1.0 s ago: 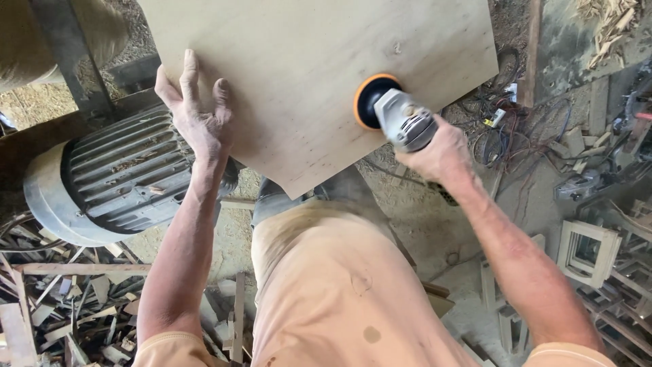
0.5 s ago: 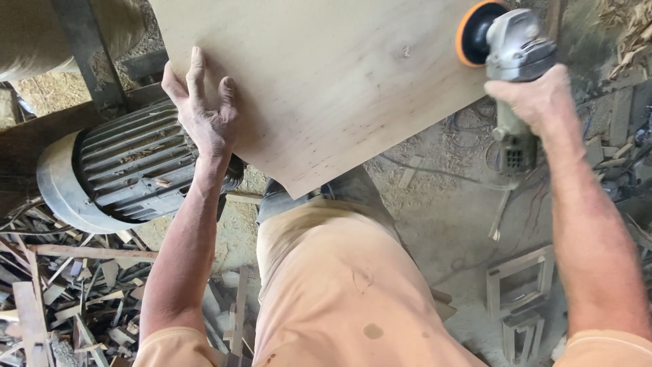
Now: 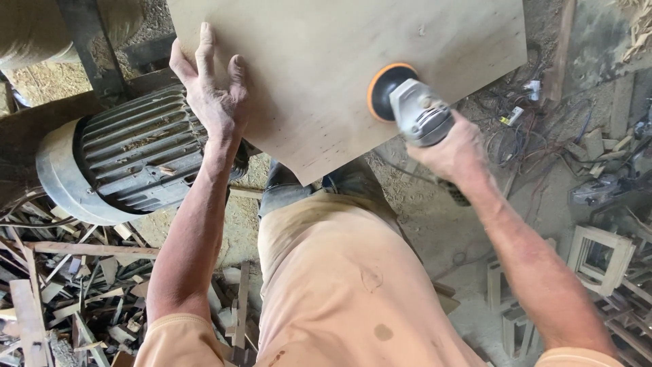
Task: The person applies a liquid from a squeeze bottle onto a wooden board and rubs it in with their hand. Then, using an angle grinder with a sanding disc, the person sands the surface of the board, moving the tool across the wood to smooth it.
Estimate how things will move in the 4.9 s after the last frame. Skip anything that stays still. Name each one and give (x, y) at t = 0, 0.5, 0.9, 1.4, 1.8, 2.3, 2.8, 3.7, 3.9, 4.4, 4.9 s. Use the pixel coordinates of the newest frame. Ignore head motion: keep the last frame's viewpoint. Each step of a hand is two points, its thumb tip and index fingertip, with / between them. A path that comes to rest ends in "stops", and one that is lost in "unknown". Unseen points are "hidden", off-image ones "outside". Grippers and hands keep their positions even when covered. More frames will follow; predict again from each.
angle grinder with orange sanding disc: (423, 117) (354, 160) (408, 139) (432, 124) (353, 168) (428, 143) (506, 93) (370, 157) (346, 183) (480, 95) (344, 159)
pale wooden board: (344, 53) (347, 59) (343, 58) (345, 59) (346, 63) (336, 51) (333, 40) (345, 58) (340, 57) stops
right hand: (410, 144)/(436, 121) (355, 187)/(377, 161) (399, 166)/(426, 144) (418, 148)/(445, 131) (351, 194)/(374, 169) (412, 167)/(438, 147) (479, 117)/(501, 113) (363, 183)/(386, 156) (347, 205)/(368, 179) (449, 128)/(471, 117) (347, 183)/(370, 158)

